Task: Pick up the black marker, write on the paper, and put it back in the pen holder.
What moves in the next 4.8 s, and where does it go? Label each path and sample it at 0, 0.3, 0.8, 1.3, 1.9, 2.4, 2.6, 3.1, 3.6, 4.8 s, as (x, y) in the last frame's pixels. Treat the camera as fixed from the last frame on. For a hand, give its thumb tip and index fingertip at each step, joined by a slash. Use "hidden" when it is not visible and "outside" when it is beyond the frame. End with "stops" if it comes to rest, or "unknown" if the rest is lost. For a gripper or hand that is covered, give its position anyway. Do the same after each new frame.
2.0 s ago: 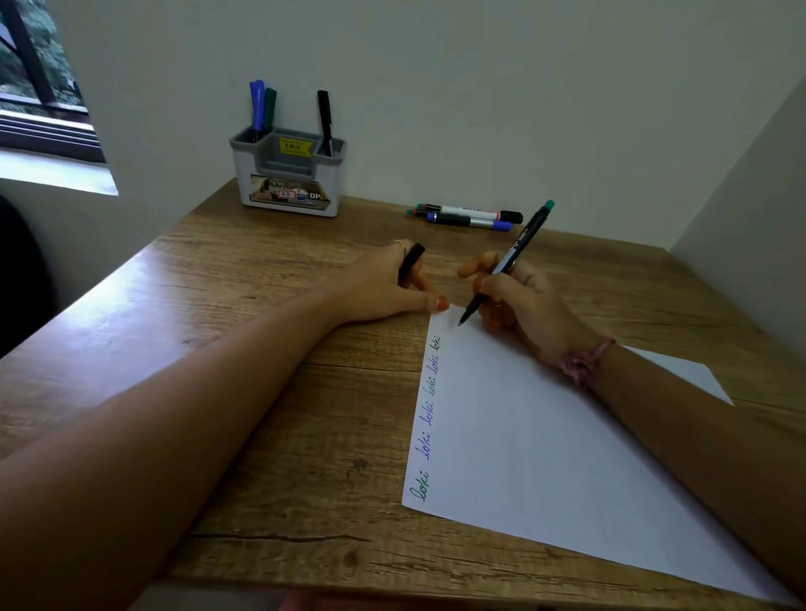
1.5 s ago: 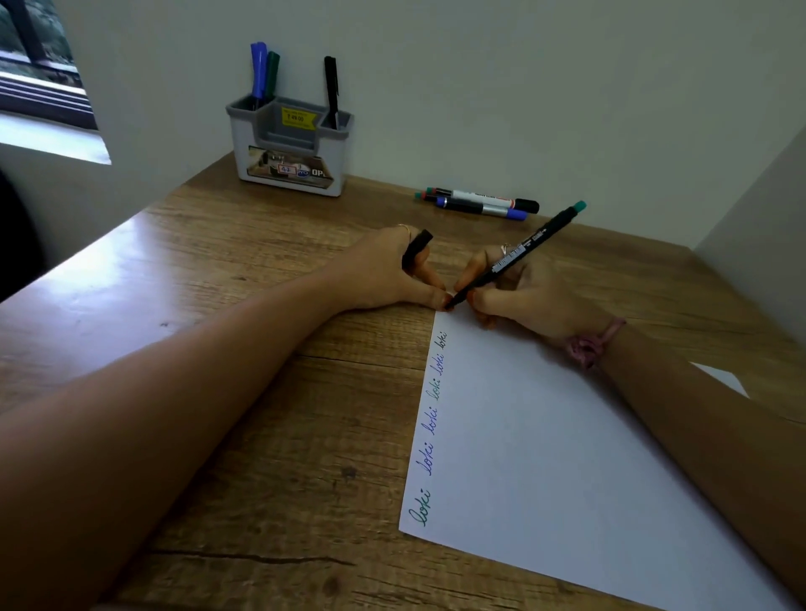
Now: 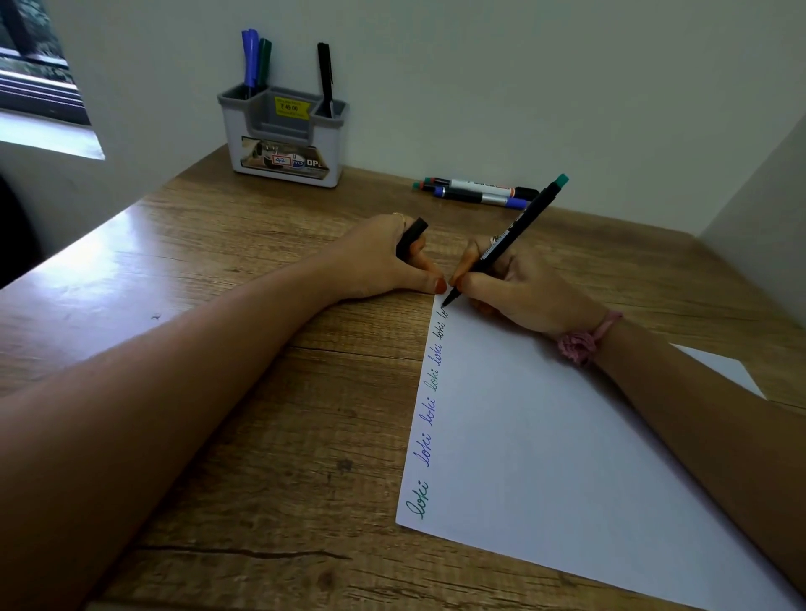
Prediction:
thin black marker with green end: (506, 239) (507, 238) (510, 236) (532, 225) (513, 244) (483, 225) (468, 216) (454, 227) (409, 175) hidden
left hand: (448, 285)/(418, 257) (446, 285)/(418, 259) (447, 286)/(421, 260) (451, 281)/(425, 261) (454, 273)/(431, 271) (433, 215)/(434, 191) (407, 186)/(396, 174) (413, 204)/(400, 187) (392, 149)/(366, 104) (337, 47)/outside
right hand: (449, 282)/(457, 282) (454, 280)/(459, 282) (453, 280)/(462, 280) (468, 256)/(477, 254) (484, 240)/(488, 241) (513, 221)/(479, 214) (487, 225)/(489, 223) (481, 228)/(465, 256) (443, 281)/(449, 251) (439, 280)/(455, 263)

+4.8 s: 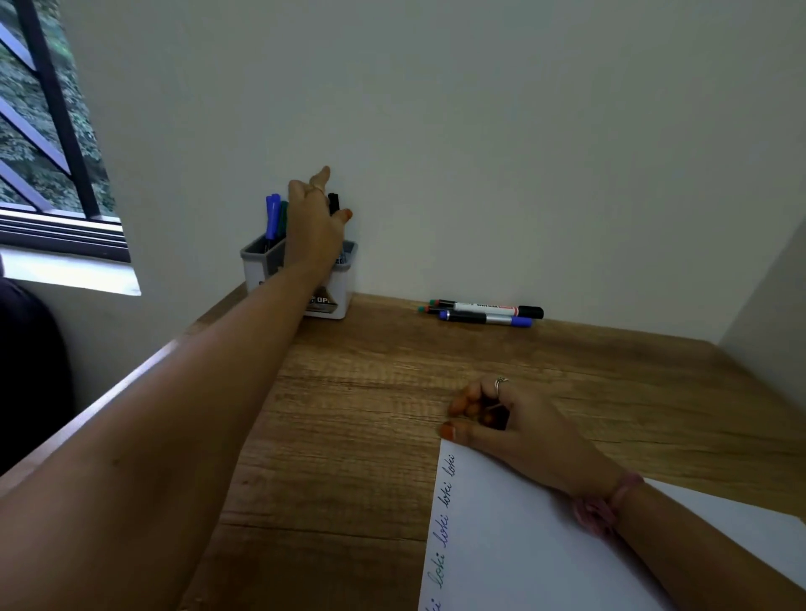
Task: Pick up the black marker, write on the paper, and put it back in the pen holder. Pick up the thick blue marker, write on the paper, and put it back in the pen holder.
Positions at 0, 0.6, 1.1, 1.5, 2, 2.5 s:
thick blue marker: (485, 319) (488, 322) (465, 325) (452, 382) (512, 379) (510, 377)
left hand: (345, 207)/(322, 167) (456, 321)/(453, 303) (446, 310)/(445, 295) (451, 336)/(458, 301) (502, 420)/(488, 408) (500, 396)/(498, 429)
right hand: (442, 431)/(457, 414) (444, 428)/(452, 413) (451, 416)/(453, 396) (458, 412)/(459, 361) (478, 390)/(478, 390) (479, 376)/(476, 400)

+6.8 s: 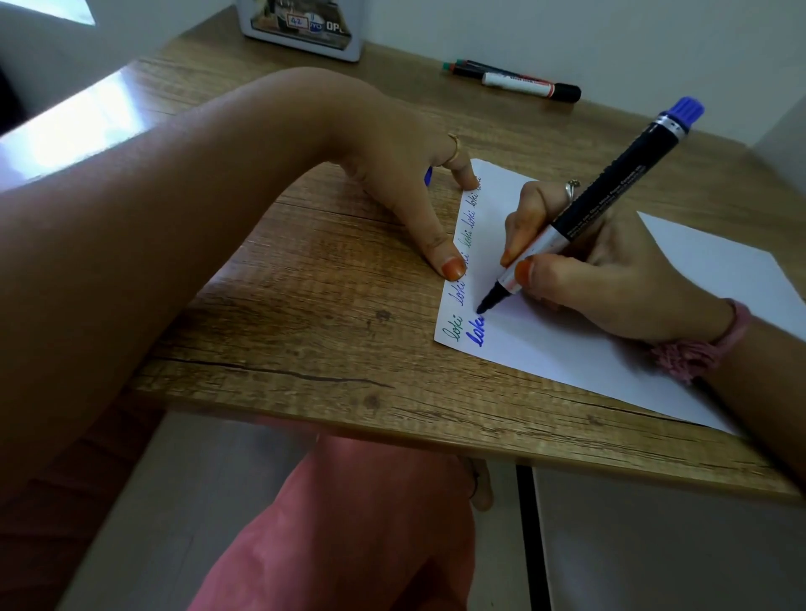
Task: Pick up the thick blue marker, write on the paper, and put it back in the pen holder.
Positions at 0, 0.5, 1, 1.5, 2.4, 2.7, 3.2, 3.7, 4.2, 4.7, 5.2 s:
thick blue marker: hidden (669, 133) (664, 131) (593, 129) (580, 104) (578, 108) (565, 73) outside outside outside outside

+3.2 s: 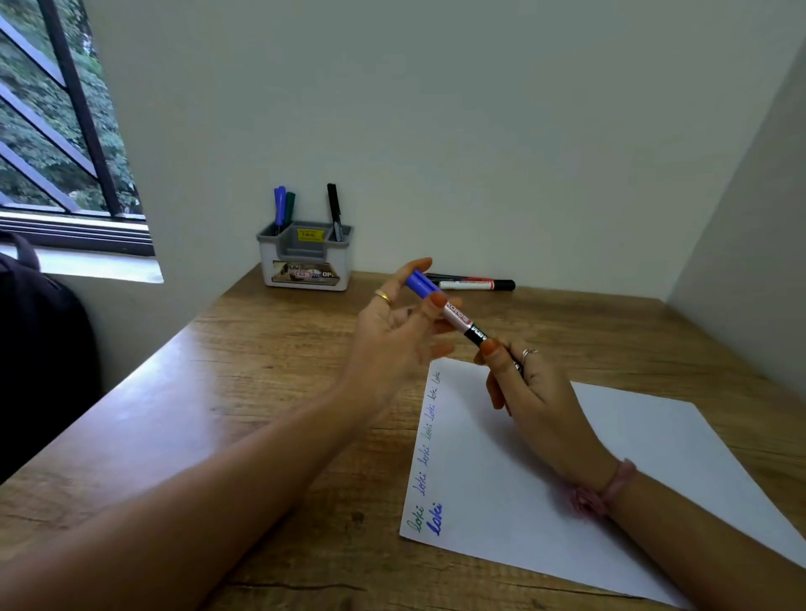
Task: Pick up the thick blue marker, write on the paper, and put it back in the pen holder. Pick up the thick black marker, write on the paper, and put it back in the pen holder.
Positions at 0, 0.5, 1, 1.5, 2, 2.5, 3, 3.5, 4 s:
thick blue marker: (463, 324) (341, 216) (323, 201) (336, 221) stops
thick black whiteboard marker with white barrel: (477, 285) (477, 285) (477, 285) (477, 285) (477, 285) (480, 285) (478, 288) (470, 283) (481, 362)
left hand: (443, 297)/(438, 262) (328, 194)/(300, 152) (316, 179)/(306, 153) (340, 213)/(327, 185) (423, 236)/(423, 226) (458, 281)/(450, 274) (459, 286)/(451, 275) (461, 254)/(453, 243) (472, 296)/(478, 292)
right hand: (491, 344)/(476, 365) (458, 401)/(458, 377) (472, 401)/(457, 375) (481, 396)/(455, 376) (458, 401)/(455, 376) (469, 397)/(456, 370) (468, 395)/(456, 370) (458, 397)/(459, 372) (492, 345)/(488, 384)

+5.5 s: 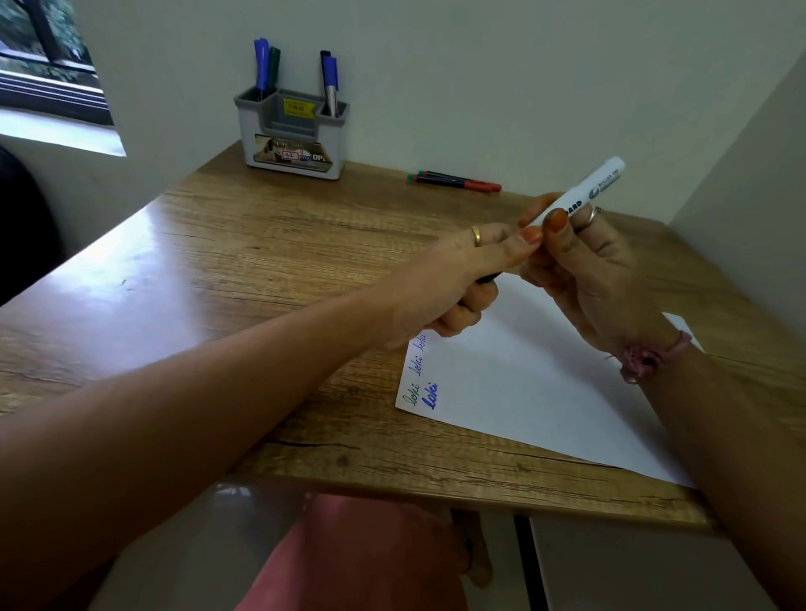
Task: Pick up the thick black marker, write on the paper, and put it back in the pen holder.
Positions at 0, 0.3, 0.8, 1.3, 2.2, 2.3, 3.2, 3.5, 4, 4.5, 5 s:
thick black whiteboard marker with white barrel: (554, 217) (588, 193) (499, 294) (488, 283) (485, 290) (483, 287) (484, 282) (486, 281) (484, 277) (512, 240) (529, 244)
left hand: (539, 235)/(535, 271) (454, 153)/(485, 224) (440, 319)/(450, 274) (441, 318)/(454, 279) (437, 319)/(452, 277) (437, 320)/(452, 280) (436, 319)/(450, 277) (434, 319)/(449, 272) (430, 319)/(445, 265) (432, 279)/(444, 233) (437, 277)/(451, 226)
right hand: (553, 204)/(521, 219) (599, 172)/(572, 189) (476, 296)/(447, 314) (453, 319)/(448, 321) (448, 332)/(443, 335) (447, 327)/(445, 331) (448, 323)/(447, 325) (447, 318)/(449, 320) (443, 315)/(447, 316) (472, 266)/(472, 260) (504, 238)/(479, 239)

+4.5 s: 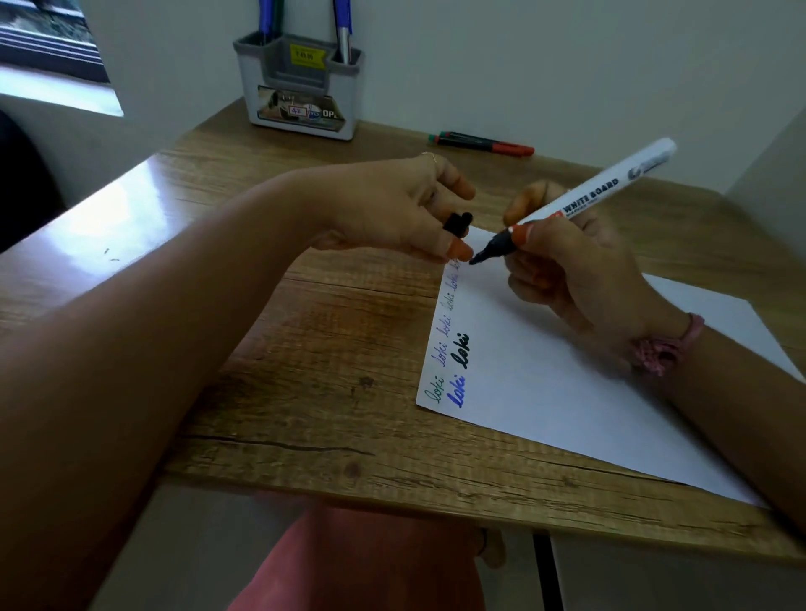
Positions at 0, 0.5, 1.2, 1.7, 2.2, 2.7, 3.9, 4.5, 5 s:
thick black whiteboard marker with white barrel: (574, 202) (585, 213) (565, 201) (520, 179) (493, 179) (494, 172) outside (341, 27) (341, 38)
left hand: (460, 252)/(475, 198) (466, 250)/(484, 189) (480, 204)/(486, 171) (456, 117)/(456, 113) (453, 119)/(455, 96) (462, 132)/(464, 78) outside outside (459, 142)/(451, 136)
right hand: (510, 237)/(511, 230) (551, 203)/(519, 204) (536, 183)/(555, 193) (549, 185)/(528, 160) (540, 187)/(514, 231) (536, 180)/(506, 216) (494, 249)/(481, 213) (503, 249)/(476, 210) (495, 250)/(480, 211)

